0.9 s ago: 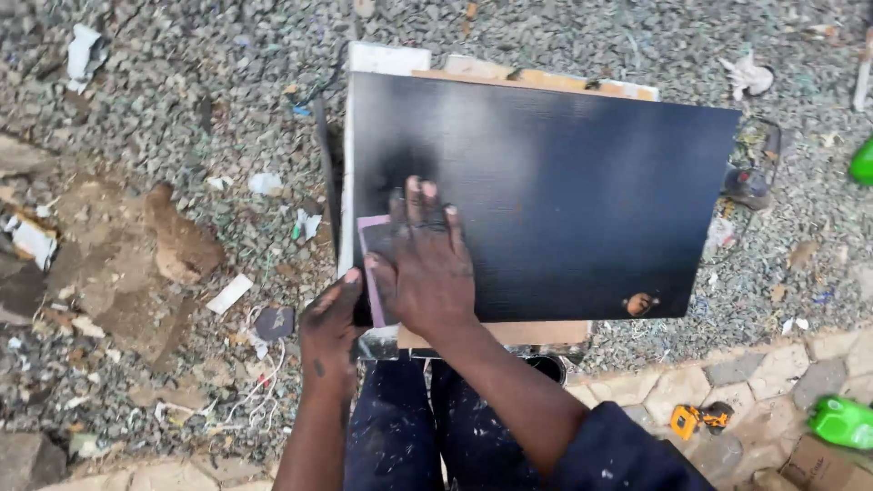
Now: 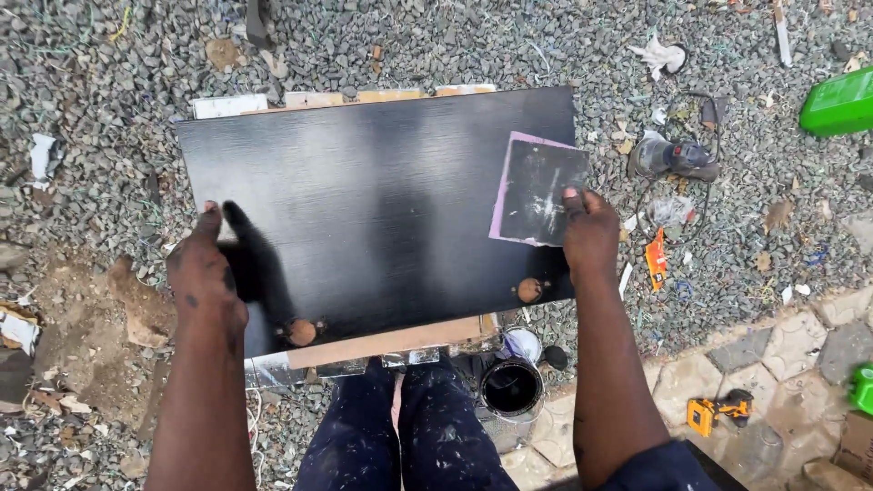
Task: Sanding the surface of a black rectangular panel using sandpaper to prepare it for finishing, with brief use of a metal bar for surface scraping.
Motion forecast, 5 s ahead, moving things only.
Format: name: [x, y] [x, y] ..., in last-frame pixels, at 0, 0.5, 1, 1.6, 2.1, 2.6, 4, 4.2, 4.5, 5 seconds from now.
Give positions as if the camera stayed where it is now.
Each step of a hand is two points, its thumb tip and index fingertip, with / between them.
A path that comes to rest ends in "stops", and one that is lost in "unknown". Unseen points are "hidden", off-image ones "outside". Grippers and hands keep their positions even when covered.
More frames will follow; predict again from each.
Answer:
glossy black rectangular panel: [393, 221] [400, 230] [388, 223] [396, 220] [381, 216] [349, 215] [365, 232] [362, 232] [356, 207] [408, 214]
dark sandpaper pad with pink edge: [540, 191] [757, 231] [545, 215] [267, 311] [408, 248] [520, 143] [341, 219] [550, 156] [547, 268] [562, 321]
left hand: [214, 213]/[220, 233] [99, 215]/[130, 240] [207, 254]/[208, 245] [212, 227]/[218, 245] [188, 231]/[221, 253] [212, 281]/[223, 262] [197, 267]/[179, 248] [260, 263]/[212, 238] [416, 313]/[382, 266] [542, 369]/[549, 322]
right hand: [569, 187]/[559, 190] [694, 193]/[684, 183] [578, 170]/[576, 172] [266, 320]/[274, 270] [409, 245]/[402, 213] [473, 169]/[502, 130] [336, 219]/[323, 184] [531, 153]/[558, 132] [556, 247]/[551, 244] [576, 316]/[567, 313]

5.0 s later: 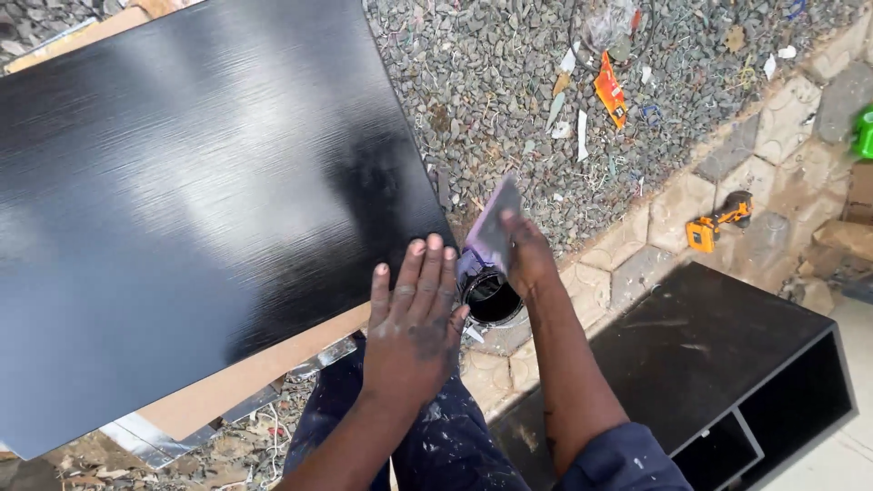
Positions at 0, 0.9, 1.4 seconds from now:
glossy black rectangular panel: [184, 205] [147, 242] outside
dark sandpaper pad with pink edge: [494, 225] [466, 62] hidden
left hand: [464, 309]/[450, 253] [311, 334]/[293, 272] unknown
right hand: [503, 215]/[504, 209] [461, 192]/[402, 193] outside

